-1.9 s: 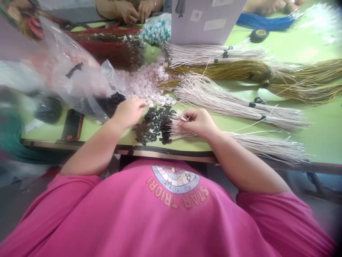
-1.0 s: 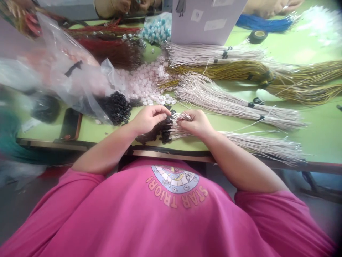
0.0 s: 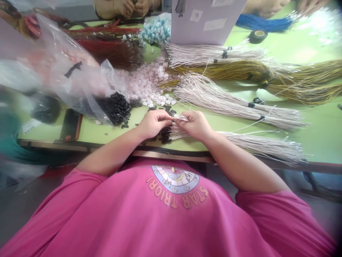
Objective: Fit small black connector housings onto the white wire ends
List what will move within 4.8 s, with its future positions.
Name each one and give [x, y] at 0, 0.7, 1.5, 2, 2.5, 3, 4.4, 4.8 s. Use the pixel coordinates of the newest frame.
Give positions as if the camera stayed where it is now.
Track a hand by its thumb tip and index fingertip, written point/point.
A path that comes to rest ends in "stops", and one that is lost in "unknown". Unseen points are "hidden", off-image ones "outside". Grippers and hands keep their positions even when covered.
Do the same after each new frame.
small black connector housing: hidden [141, 104] [169, 120] [169, 119] [171, 120] [173, 121] hidden hidden
small black connector housing: hidden hidden hidden hidden hidden hidden [146, 108] [171, 114]
left hand: [173, 122]/[174, 121] [141, 107]/[140, 106] [168, 121]/[169, 119] [168, 121]/[169, 118] [170, 122]/[171, 121] [172, 122]/[172, 122] [146, 111]/[147, 110] [170, 116]/[169, 116]

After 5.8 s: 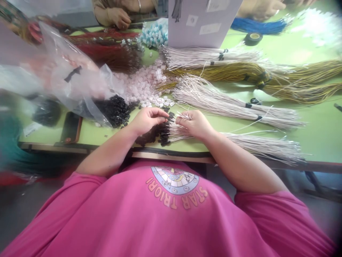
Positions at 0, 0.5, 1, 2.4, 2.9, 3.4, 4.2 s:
left hand: [168, 121]/[168, 117] [172, 124]/[172, 121] [143, 109]/[142, 106] [168, 118]/[169, 117] [168, 120]/[169, 118] [169, 122]/[171, 121] [136, 109]/[133, 109]
right hand: [176, 120]/[181, 126] [175, 120]/[178, 126] [178, 122]/[176, 120] [177, 121]/[178, 125] [176, 120]/[177, 125] [175, 122]/[177, 128] [180, 124]/[178, 123]

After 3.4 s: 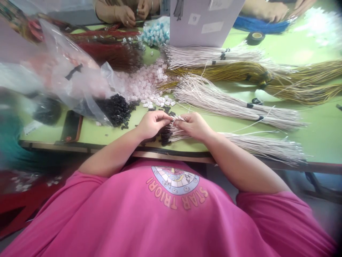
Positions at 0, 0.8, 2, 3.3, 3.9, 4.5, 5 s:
small black connector housing: hidden [136, 106] [173, 118] hidden hidden hidden hidden
small black connector housing: hidden hidden hidden [135, 106] [167, 119] [170, 122] [172, 121]
left hand: [171, 121]/[172, 120] [137, 108]/[133, 108] [174, 119]/[173, 116] [139, 109]/[136, 109] [166, 122]/[165, 119] [169, 124]/[169, 121] [172, 123]/[172, 122]

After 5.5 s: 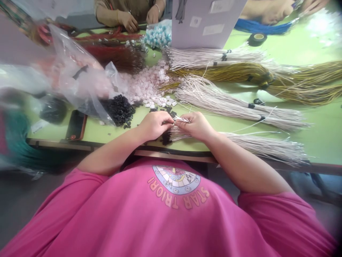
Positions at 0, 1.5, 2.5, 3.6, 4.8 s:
left hand: [172, 125]/[173, 124] [141, 112]/[141, 114] [170, 121]/[171, 119] [163, 122]/[165, 118] [172, 123]/[172, 119]
right hand: [176, 123]/[179, 128] [180, 122]/[180, 124] [177, 121]/[179, 126] [179, 120]/[178, 121] [183, 124]/[184, 124]

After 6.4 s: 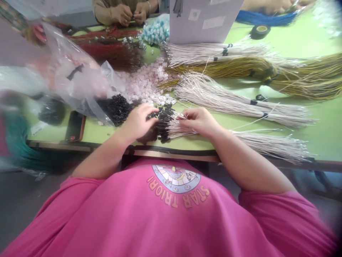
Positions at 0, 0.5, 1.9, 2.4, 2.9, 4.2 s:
small black connector housing: hidden [144, 115] [170, 117] hidden hidden hidden
small black connector housing: hidden hidden hidden hidden [138, 112] [172, 122]
left hand: [156, 119]/[157, 114] [143, 116]/[145, 117] [171, 119]/[172, 117] [155, 116]/[158, 112] [138, 116]/[140, 114] [172, 123]/[172, 121]

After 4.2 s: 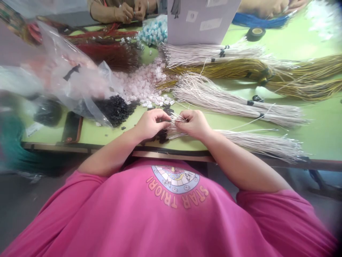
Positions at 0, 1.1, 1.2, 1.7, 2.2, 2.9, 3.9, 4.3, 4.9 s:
small black connector housing: hidden [130, 130] [132, 127] [167, 119] [166, 119] [168, 121] [169, 122] [169, 123] hidden
left hand: [171, 123]/[170, 122] [129, 131]/[130, 132] [131, 128]/[132, 128] [166, 121]/[166, 117] [167, 122]/[166, 118] [169, 123]/[168, 120] [168, 124]/[169, 122] [169, 124]/[171, 122] [132, 118]/[131, 118]
right hand: [178, 123]/[181, 126] [177, 121]/[179, 122] [177, 121]/[178, 122] [176, 122]/[174, 122] [177, 120]/[177, 123] [174, 122]/[173, 122] [174, 122]/[174, 123] [174, 124]/[174, 125] [180, 123]/[180, 122]

